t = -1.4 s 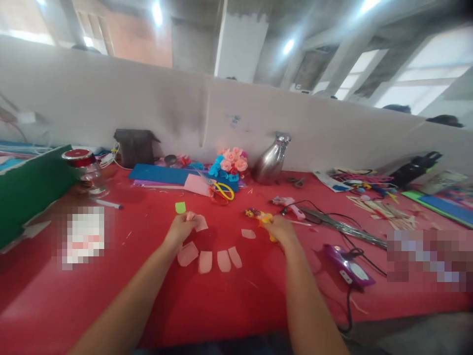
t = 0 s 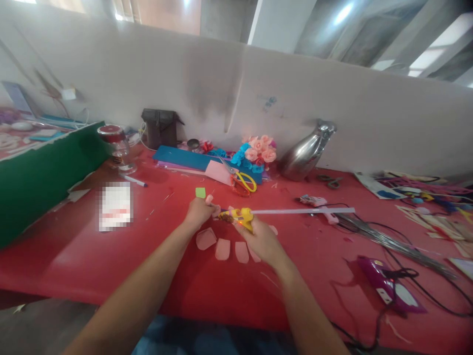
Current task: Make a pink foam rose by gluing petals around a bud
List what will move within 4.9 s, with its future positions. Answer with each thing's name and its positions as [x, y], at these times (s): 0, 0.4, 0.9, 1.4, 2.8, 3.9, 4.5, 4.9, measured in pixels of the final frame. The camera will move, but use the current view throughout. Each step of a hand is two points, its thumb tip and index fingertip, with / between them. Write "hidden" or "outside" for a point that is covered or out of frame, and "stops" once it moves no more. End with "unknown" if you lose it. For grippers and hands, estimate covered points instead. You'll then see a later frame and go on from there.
yellow hot glue gun: [242, 216] [240, 217] [241, 216] [244, 215] [277, 206] [290, 211] stops
pink foam rose bud: [209, 199] [210, 201] [211, 203] [212, 203] [214, 203] [230, 208] [237, 207] [237, 207]
pink foam petal: [217, 211] [217, 211] [217, 211] [217, 211] [217, 211] [250, 190] [250, 191] [246, 193]
right hand: [237, 223]/[238, 220] [235, 222]/[238, 220] [236, 222]/[239, 219] [238, 220]/[240, 219] [274, 207]/[277, 215] [251, 190]/[246, 188] [251, 192]/[245, 190] [245, 193]/[238, 193]

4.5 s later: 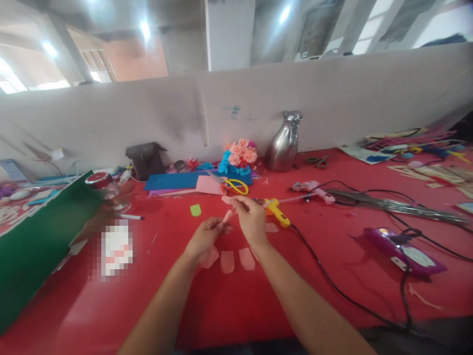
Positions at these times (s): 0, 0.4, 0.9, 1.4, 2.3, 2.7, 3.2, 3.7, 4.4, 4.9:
pink foam rose bud: [228, 216] [227, 216] [221, 211] [212, 205] [218, 208] [217, 209] [216, 208] [215, 206] stops
pink foam petal: [228, 200] [222, 203] [236, 192] [228, 200] [221, 204] [219, 205] [216, 206] [214, 205] [209, 205] [209, 204]
left hand: [228, 222]/[229, 223] [229, 225]/[228, 229] [225, 221]/[224, 222] [219, 216]/[217, 216] [222, 218]/[221, 215] [221, 218]/[220, 216] [221, 219]/[221, 218] [219, 216]/[218, 215] stops
right hand: [234, 199]/[230, 198] [229, 202]/[223, 203] [245, 193]/[241, 192] [235, 199]/[233, 201] [226, 205]/[223, 209] [224, 206]/[221, 209] [224, 206]/[220, 210] [227, 214]/[220, 208] [222, 215]/[218, 214] [222, 215]/[215, 216]

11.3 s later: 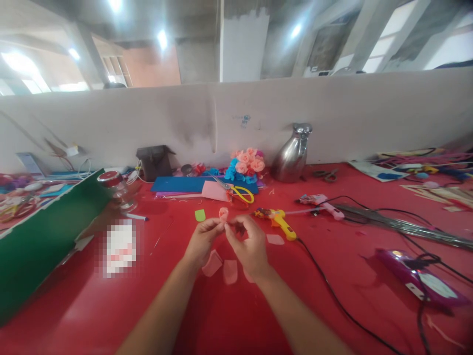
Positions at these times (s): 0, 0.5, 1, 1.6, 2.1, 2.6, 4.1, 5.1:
left hand: [226, 225]/[227, 225] [226, 225]/[231, 224] [224, 223]/[226, 226] [221, 221]/[224, 223] [219, 219]/[220, 224] [222, 222]/[222, 220] [226, 228]/[226, 225] [228, 226]/[225, 226]

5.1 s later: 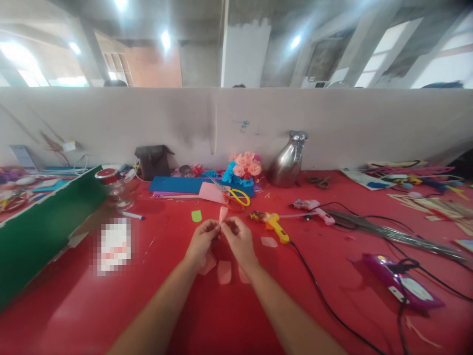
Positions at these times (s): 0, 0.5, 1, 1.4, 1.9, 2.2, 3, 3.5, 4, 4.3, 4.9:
yellow hot glue gun: [272, 221] [272, 221] [271, 220] [270, 219] [267, 212] [249, 218] [244, 220] [244, 223] [258, 215] [269, 215] [267, 219]
pink foam rose bud: [223, 214] [225, 216] [217, 212] [222, 214] [212, 208] [212, 210] stops
left hand: [224, 227]/[221, 227] [223, 226]/[223, 226] [220, 226]/[220, 223] [221, 225]/[219, 225] [213, 224]/[213, 220] [213, 226]/[212, 222] [216, 226]/[212, 223] [216, 224]/[214, 222] [216, 227]/[214, 223] [215, 224]/[214, 222] [215, 222]/[215, 221]

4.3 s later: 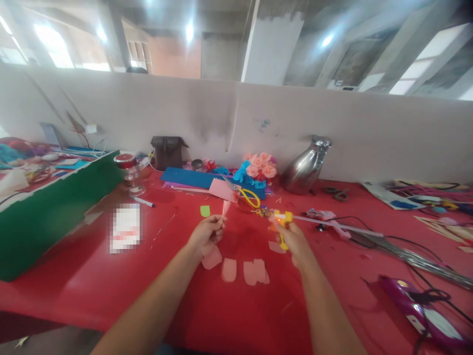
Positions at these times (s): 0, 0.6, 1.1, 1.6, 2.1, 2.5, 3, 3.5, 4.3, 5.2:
yellow hot glue gun: [282, 220] [280, 224] [288, 227] stops
pink foam rose bud: [226, 207] [227, 208] [238, 212] [236, 211] [236, 212] [239, 225] [238, 221] [237, 224] [231, 216] [235, 214]
left hand: [225, 222]/[224, 220] [225, 219]/[225, 218] [232, 225]/[232, 227] [234, 224]/[231, 226] [235, 225]/[232, 227] [237, 228]/[238, 229] [231, 223]/[232, 224] [230, 223]/[231, 224] [232, 223]/[232, 222] [234, 225]/[234, 227]
right hand: [273, 218]/[275, 222] [274, 225]/[272, 227] [239, 218]/[247, 209] [243, 220]/[251, 209] [241, 223]/[251, 209] [256, 222]/[256, 220] [242, 235]/[243, 228] [241, 235]/[237, 231] [248, 232]/[250, 243] [233, 230]/[236, 219]

